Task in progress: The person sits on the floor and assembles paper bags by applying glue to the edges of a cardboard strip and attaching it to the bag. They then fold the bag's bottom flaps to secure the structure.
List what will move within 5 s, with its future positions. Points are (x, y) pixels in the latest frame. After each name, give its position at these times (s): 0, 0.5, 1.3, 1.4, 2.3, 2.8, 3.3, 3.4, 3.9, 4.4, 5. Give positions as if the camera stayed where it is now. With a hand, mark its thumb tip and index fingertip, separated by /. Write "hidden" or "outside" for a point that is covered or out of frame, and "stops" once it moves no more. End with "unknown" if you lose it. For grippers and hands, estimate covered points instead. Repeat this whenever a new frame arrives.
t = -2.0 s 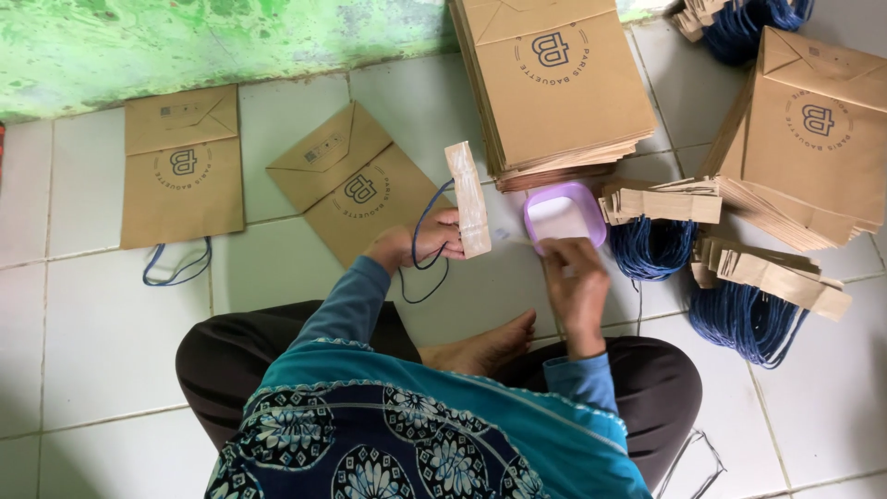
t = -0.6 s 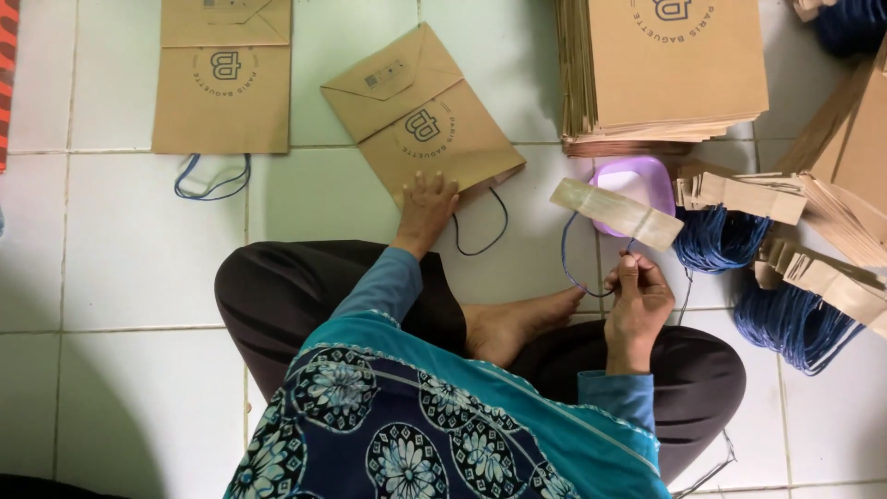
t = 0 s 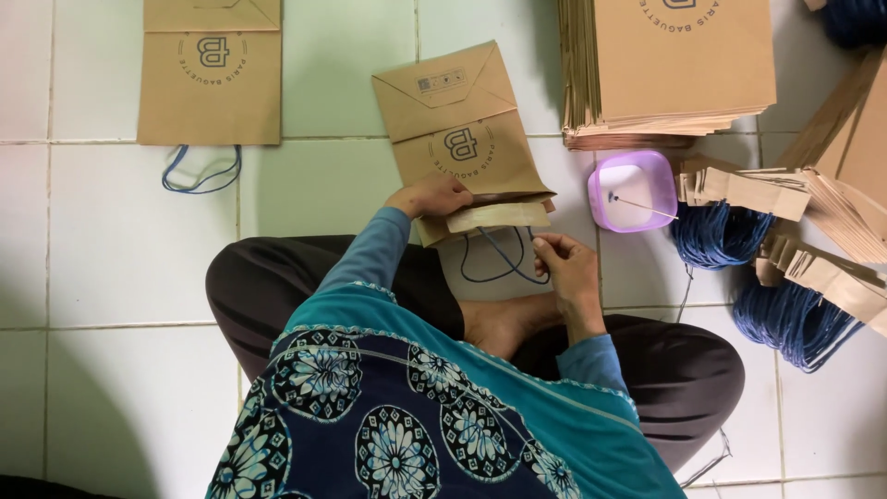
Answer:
brown paper bag: (459, 141) (455, 132) (452, 114) (451, 114) (451, 114) (452, 115) (451, 114) (451, 115) (455, 110) (483, 119) (491, 132)
cardboard strip with blue cord handle: (499, 220) (499, 209) (498, 205) (497, 206) (500, 199) (506, 199) (508, 195) (509, 194) (496, 204) (488, 211) (501, 185)
left hand: (473, 198)/(469, 202) (474, 195)/(480, 196) (480, 192)/(492, 180) (480, 191)/(493, 179) (480, 194)/(490, 181) (478, 196)/(492, 182) (472, 217)/(489, 181) (471, 211)/(486, 179) (464, 205)/(482, 180) (457, 210)/(481, 193) (466, 190)/(468, 186)
right hand: (535, 242)/(532, 238) (526, 226)/(523, 223) (521, 198)/(523, 196) (520, 197)/(522, 194) (498, 211)/(498, 207) (482, 223)/(481, 218) (481, 212)/(480, 206) (480, 208)/(479, 203) (523, 187)/(513, 174) (518, 208)/(510, 201) (526, 187)/(532, 183)

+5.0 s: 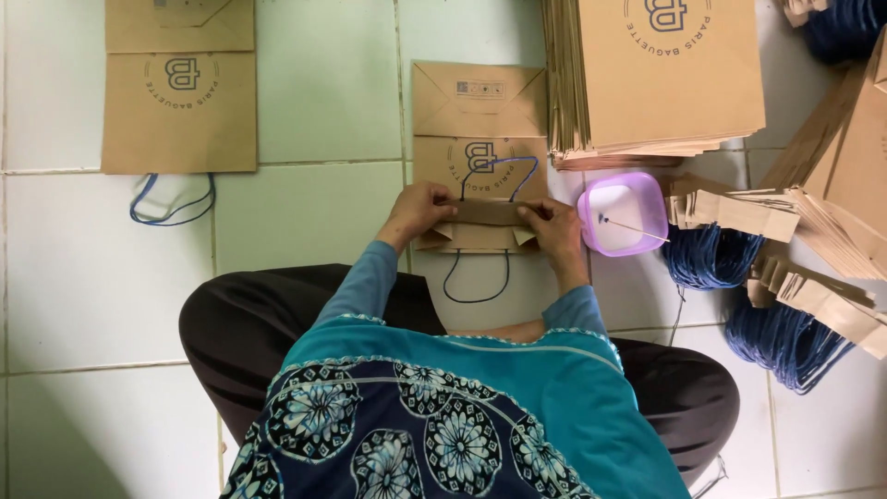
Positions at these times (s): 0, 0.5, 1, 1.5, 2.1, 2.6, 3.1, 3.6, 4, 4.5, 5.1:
cardboard strip with blue cord handle: (491, 207) (489, 206) (489, 204) (487, 245) (485, 246) (489, 195) stops
left hand: (455, 212)/(456, 207) (450, 210)/(450, 209) (450, 209)/(449, 208) (454, 232)/(459, 226) (452, 230)/(456, 225) (446, 201)/(445, 198) (444, 201)/(446, 200) (454, 203)/(457, 198) (454, 203)/(456, 199) (439, 203)/(443, 202) (461, 204)/(460, 195)
right hand: (517, 209)/(522, 204) (522, 206)/(527, 202) (523, 207)/(527, 204) (526, 227)/(516, 231) (523, 226)/(516, 230) (526, 205)/(532, 197) (529, 204)/(532, 196) (528, 198)/(529, 192) (518, 216)/(519, 196) (518, 212)/(514, 204) (498, 207)/(514, 202)

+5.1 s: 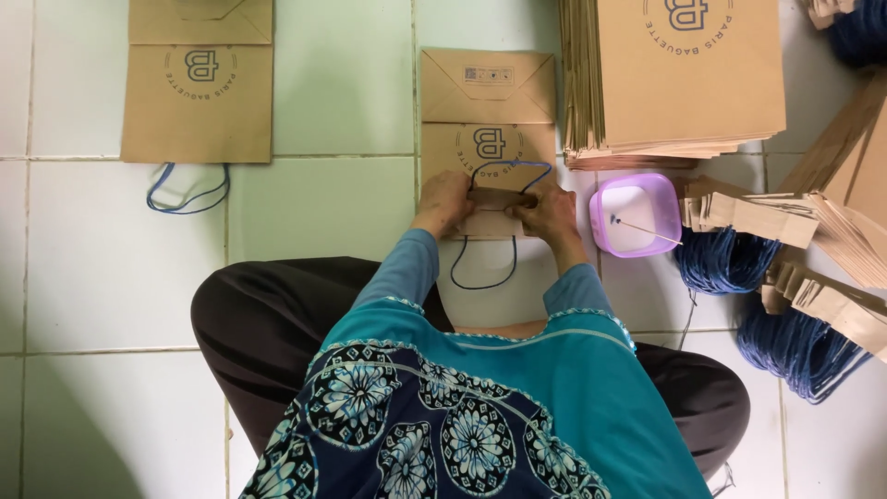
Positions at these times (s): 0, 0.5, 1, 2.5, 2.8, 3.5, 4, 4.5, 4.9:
cardboard strip with blue cord handle: (499, 194) (495, 195) (497, 194) (479, 249) stops
left hand: (469, 204)/(468, 194) (457, 200)/(459, 195) (478, 198)/(480, 191) (452, 214)/(463, 198) (456, 243)/(461, 206) (478, 235)/(479, 199) (478, 238)/(477, 202) (486, 243)/(484, 207) (486, 237)/(483, 201)
right hand: (506, 208)/(522, 203) (531, 190)/(531, 188) (515, 195)/(523, 188) (539, 221)/(520, 201) (534, 243)/(521, 200) (548, 248)/(527, 229) (463, 243)/(482, 218) (495, 227)/(523, 201) (498, 212)/(526, 186)

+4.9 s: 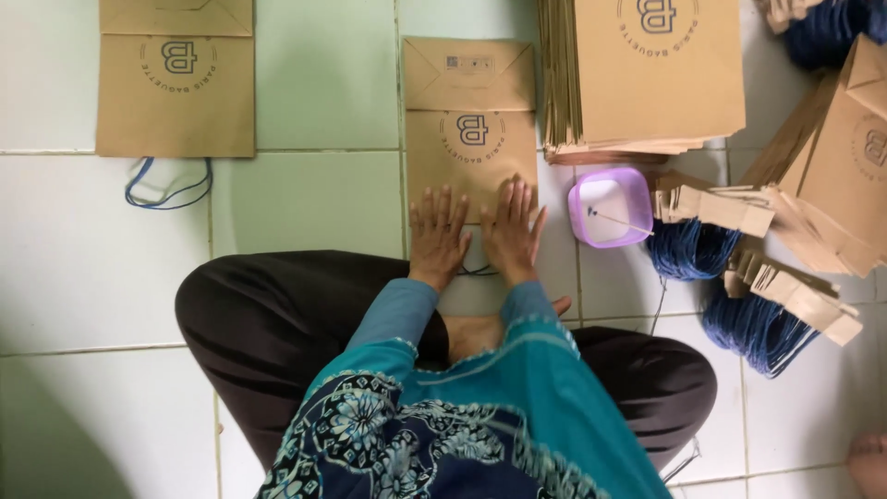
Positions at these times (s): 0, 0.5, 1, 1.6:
cardboard strip with blue cord handle: (474, 252) (474, 252) (474, 252) (445, 250)
left hand: (471, 232)/(468, 196) (452, 247)/(449, 214) (459, 247)/(450, 210) (405, 213)/(404, 193)
right hand: (482, 207)/(509, 182) (447, 219)/(465, 191) (479, 225)/(493, 196) (529, 197)/(534, 180)

